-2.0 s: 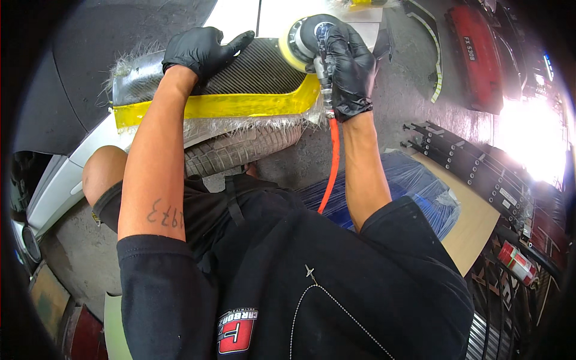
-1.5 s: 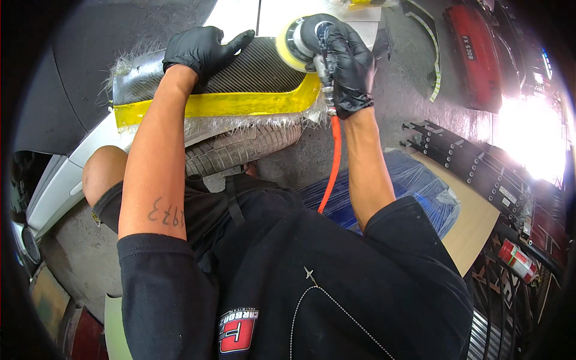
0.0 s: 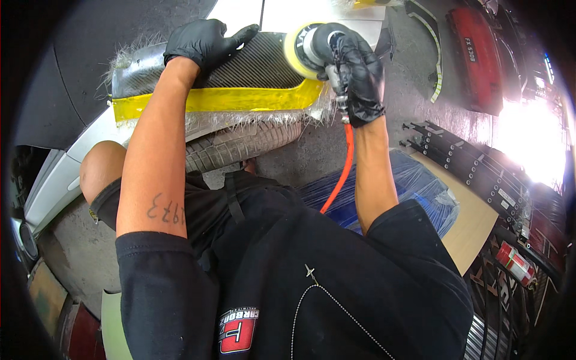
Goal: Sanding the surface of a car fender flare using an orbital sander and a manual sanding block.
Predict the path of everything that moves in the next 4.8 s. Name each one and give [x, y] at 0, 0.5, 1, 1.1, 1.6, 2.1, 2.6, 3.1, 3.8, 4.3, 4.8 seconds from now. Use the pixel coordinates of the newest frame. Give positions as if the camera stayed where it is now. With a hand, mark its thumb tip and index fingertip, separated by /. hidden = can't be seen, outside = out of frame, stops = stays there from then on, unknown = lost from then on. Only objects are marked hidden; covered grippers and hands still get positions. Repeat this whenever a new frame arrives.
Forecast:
orbital air sander with yellow pad: [319, 50] [324, 52] [319, 45] [321, 44] [314, 42] [300, 36] [327, 44] [318, 42] [318, 47] [313, 46] [307, 39]
right hand: [342, 43]/[336, 35] [348, 46]/[342, 38] [341, 36]/[336, 29] [342, 35]/[337, 29] [332, 35]/[329, 27] [321, 25]/[317, 17] [348, 35]/[345, 28] [339, 35]/[336, 27] [339, 40]/[335, 30] [332, 38]/[329, 30] [327, 29]/[324, 22]

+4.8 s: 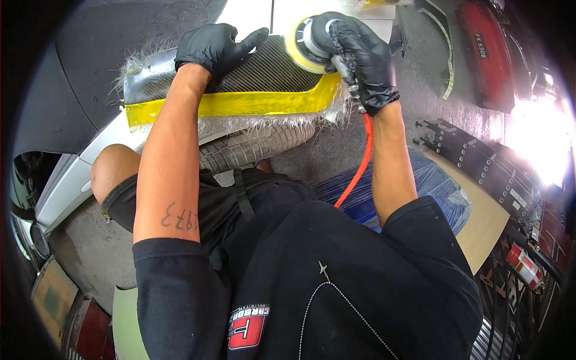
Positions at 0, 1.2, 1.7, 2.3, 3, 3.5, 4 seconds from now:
orbital air sander with yellow pad: [319, 41] [315, 41] [310, 41] [323, 46] [329, 53] [325, 52] [360, 59]
right hand: [338, 32]/[334, 25] [337, 32]/[331, 22] [328, 30]/[325, 23] [344, 37]/[339, 29] [347, 45]/[344, 34] [343, 45]/[340, 37] [391, 61]/[382, 54]

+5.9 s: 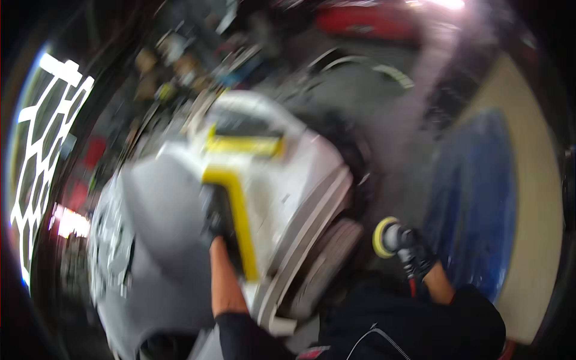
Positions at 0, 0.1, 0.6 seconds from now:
orbital air sander with yellow pad: [392, 238] [383, 248] [415, 309]
carbon fiber fender flare with yellow tape: [230, 219] [202, 252] [226, 228]
left hand: [223, 191]/[229, 189] [186, 247]/[178, 246] [240, 234]/[229, 219]
right hand: [416, 235]/[407, 235] [408, 245]/[397, 245] [435, 316]/[428, 310]

